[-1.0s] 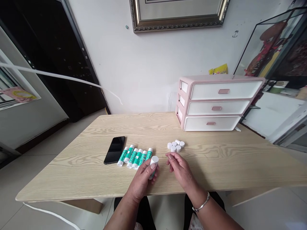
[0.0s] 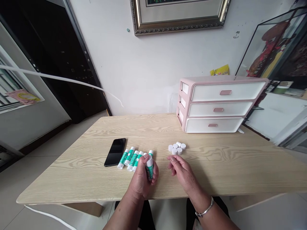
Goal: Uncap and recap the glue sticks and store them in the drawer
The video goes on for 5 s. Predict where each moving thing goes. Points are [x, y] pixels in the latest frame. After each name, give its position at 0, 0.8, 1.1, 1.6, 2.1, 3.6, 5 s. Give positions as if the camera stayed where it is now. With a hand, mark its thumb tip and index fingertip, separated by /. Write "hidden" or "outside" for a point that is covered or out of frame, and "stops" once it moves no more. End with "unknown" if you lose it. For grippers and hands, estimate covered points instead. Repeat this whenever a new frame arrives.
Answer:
green and white glue stick: [150, 169] [150, 171] [150, 171] [151, 170] [159, 161] [165, 148] [165, 148]
green and white glue stick: [151, 155] [151, 155] [151, 155] [151, 155] [151, 155] [151, 160] [157, 162]
white glue stick cap: [149, 161] [149, 163] [150, 164] [151, 161] [159, 154] [161, 144] [161, 144]
left hand: [148, 152]/[154, 172] [149, 154]/[152, 172] [150, 156]/[153, 174] [148, 154]/[156, 172] [161, 160]/[165, 154] [153, 160]/[152, 158] [162, 164]/[163, 154]
right hand: [171, 156]/[167, 160] [171, 156]/[167, 160] [171, 156]/[167, 160] [170, 157]/[166, 160] [159, 165]/[159, 163] [179, 152]/[179, 148] [166, 153]/[162, 149]

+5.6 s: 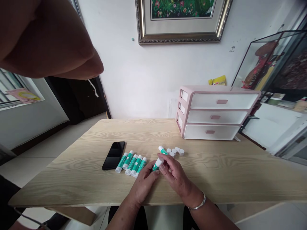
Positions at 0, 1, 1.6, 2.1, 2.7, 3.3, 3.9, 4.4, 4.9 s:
green and white glue stick: [156, 167] [147, 173] [152, 163] [160, 158] [162, 159] [165, 158] stops
green and white glue stick: [141, 166] [141, 166] [141, 166] [141, 166] [141, 166] [144, 165] [147, 166] [149, 164] [151, 167]
white glue stick cap: [160, 161] [146, 169] [153, 154] [159, 152] stops
white glue stick cap: hidden hidden hidden hidden hidden hidden [173, 155] [158, 157] [156, 162]
left hand: [160, 168]/[163, 163] [146, 158]/[152, 176] [145, 152]/[156, 156] [156, 162]/[159, 157] [141, 170]/[140, 165] [144, 168]/[142, 168] [147, 168]/[147, 165] [151, 167]/[150, 161] [153, 172]/[154, 161]
right hand: [161, 166]/[158, 155] [171, 156]/[167, 158] [162, 165]/[160, 160] [160, 162]/[160, 154] [163, 162]/[163, 158] [175, 154]/[171, 152] [172, 156]/[171, 154] [160, 158]/[158, 154] [157, 165]/[154, 158]

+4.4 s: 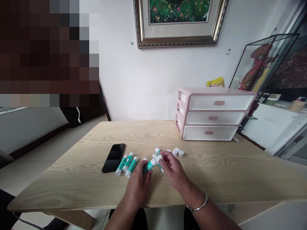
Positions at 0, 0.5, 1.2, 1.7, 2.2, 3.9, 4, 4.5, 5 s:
green and white glue stick: [149, 166] [151, 169] [149, 175] [147, 168] [149, 167] [153, 159] stops
green and white glue stick: [144, 161] [144, 161] [144, 161] [144, 161] [144, 161] [144, 161] [145, 162] [145, 164] [152, 161]
white glue stick cap: [158, 158] [156, 164] [150, 168] [147, 161] [149, 161] [148, 156] stops
left hand: [151, 169]/[150, 163] [153, 174]/[154, 163] [147, 163]/[151, 179] [146, 156]/[150, 171] [148, 157]/[152, 172] [156, 168]/[156, 158] [150, 167]/[151, 158] [143, 167]/[143, 164] [151, 164]/[152, 159]
right hand: [160, 160]/[158, 155] [157, 166]/[154, 159] [165, 163]/[163, 154] [185, 145]/[183, 143] [182, 146]/[180, 146] [177, 154]/[171, 149] [176, 154]/[171, 149] [173, 154]/[170, 151] [173, 151]/[171, 147]

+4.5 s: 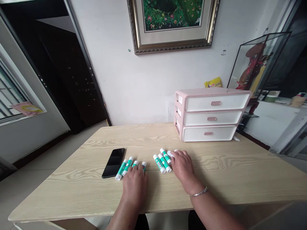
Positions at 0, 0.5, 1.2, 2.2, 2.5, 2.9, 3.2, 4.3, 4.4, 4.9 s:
green and white glue stick: [143, 168] [149, 165] [155, 162] [142, 168] [141, 169] [151, 165] [160, 159] stops
green and white glue stick: [134, 165] [134, 165] [134, 165] [134, 165] [134, 165] [134, 165] [134, 165] [136, 165] [138, 166] [143, 164]
white glue stick cap: hidden [171, 152] [157, 153] [141, 160] [140, 161] [150, 159] [162, 153] [159, 152] stops
left hand: [143, 171]/[143, 168] [151, 168]/[152, 162] [160, 170]/[160, 162] [145, 164]/[147, 179] [144, 164]/[147, 179] [156, 168]/[160, 167] [152, 168]/[155, 165] [136, 171]/[137, 163] [137, 171]/[138, 163] [142, 170]/[144, 163]
right hand: [173, 157]/[169, 154] [172, 153]/[170, 150] [165, 160]/[162, 156] [164, 163]/[162, 163] [164, 164]/[162, 165] [155, 173]/[154, 170] [164, 161]/[164, 159] [171, 156]/[167, 153] [171, 156]/[167, 151] [169, 157]/[166, 157]

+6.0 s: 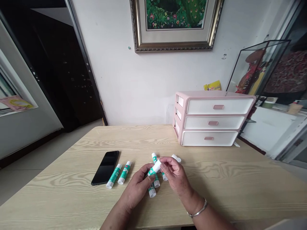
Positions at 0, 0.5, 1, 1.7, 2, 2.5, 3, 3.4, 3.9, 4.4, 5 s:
green and white glue stick: [153, 171] [148, 174] [132, 178] [141, 169] [145, 170] [145, 175] stops
green and white glue stick: [124, 172] [124, 172] [124, 172] [124, 172] [124, 172] [126, 168] [134, 167] [149, 173] [155, 173] [142, 178] [132, 183]
white glue stick cap: [157, 165] [151, 167] [133, 171] [144, 164] [147, 164] stops
white glue stick cap: hidden hidden hidden hidden hidden [173, 158] [166, 160] [163, 162] [158, 168] [146, 166] [133, 172]
left hand: [155, 175]/[157, 168] [152, 169]/[149, 182] [134, 165]/[134, 185] [140, 170]/[140, 163] [144, 171]/[147, 168] [129, 172]/[130, 164] [136, 168]/[136, 160] [152, 174]/[155, 166] [158, 178]/[159, 169] [141, 167]/[148, 181] [134, 166]/[136, 186]
right hand: [161, 164]/[159, 162] [156, 176]/[153, 170] [176, 156]/[175, 157] [177, 161]/[175, 157] [177, 161]/[175, 156] [173, 157]/[173, 153] [167, 159]/[166, 156] [165, 162]/[163, 158] [161, 169]/[158, 165] [169, 163]/[165, 164] [168, 163]/[165, 166]

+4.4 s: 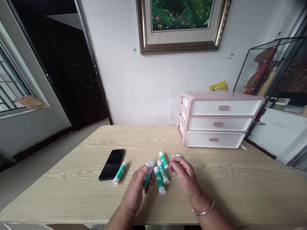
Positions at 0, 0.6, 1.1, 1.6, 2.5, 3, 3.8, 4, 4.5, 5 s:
green and white glue stick: hidden hidden hidden [182, 166] [172, 172] [172, 172] [172, 172] [172, 172] [172, 172] hidden
green and white glue stick: [148, 174] [138, 178] [139, 162] [145, 167] [143, 170] [143, 170] [143, 170] [143, 170] hidden hidden
green and white glue stick: [120, 173] [120, 173] [120, 173] [120, 173] [125, 169] [129, 170] [137, 166] [140, 162] [149, 154] [152, 156]
white glue stick cap: [169, 160] [169, 160] [169, 160] [178, 158] [171, 162] [171, 162] [171, 162] [171, 162] hidden hidden
white glue stick cap: [150, 165] [138, 170] [141, 156] [148, 162] [147, 162] [147, 162] [147, 162] [147, 162] hidden hidden
white glue stick cap: [178, 156] [178, 156] [178, 156] [178, 156] [178, 156] [178, 159] [177, 162] [169, 152] [153, 140] [151, 137]
left hand: [146, 165]/[152, 179] [139, 164]/[141, 183] [138, 164]/[138, 157] [142, 168]/[143, 163] [124, 175]/[127, 166] [127, 173]/[130, 166] [140, 167]/[141, 158] [142, 162]/[143, 155] [153, 156]/[153, 149] [156, 159]/[157, 154]
right hand: [173, 162]/[169, 163] [172, 162]/[169, 165] [173, 161]/[171, 166] [186, 156]/[184, 154] [180, 160]/[178, 158] [182, 159]/[176, 152] [178, 157]/[174, 155] [173, 148]/[172, 147] [163, 143]/[162, 140] [160, 146]/[159, 145]

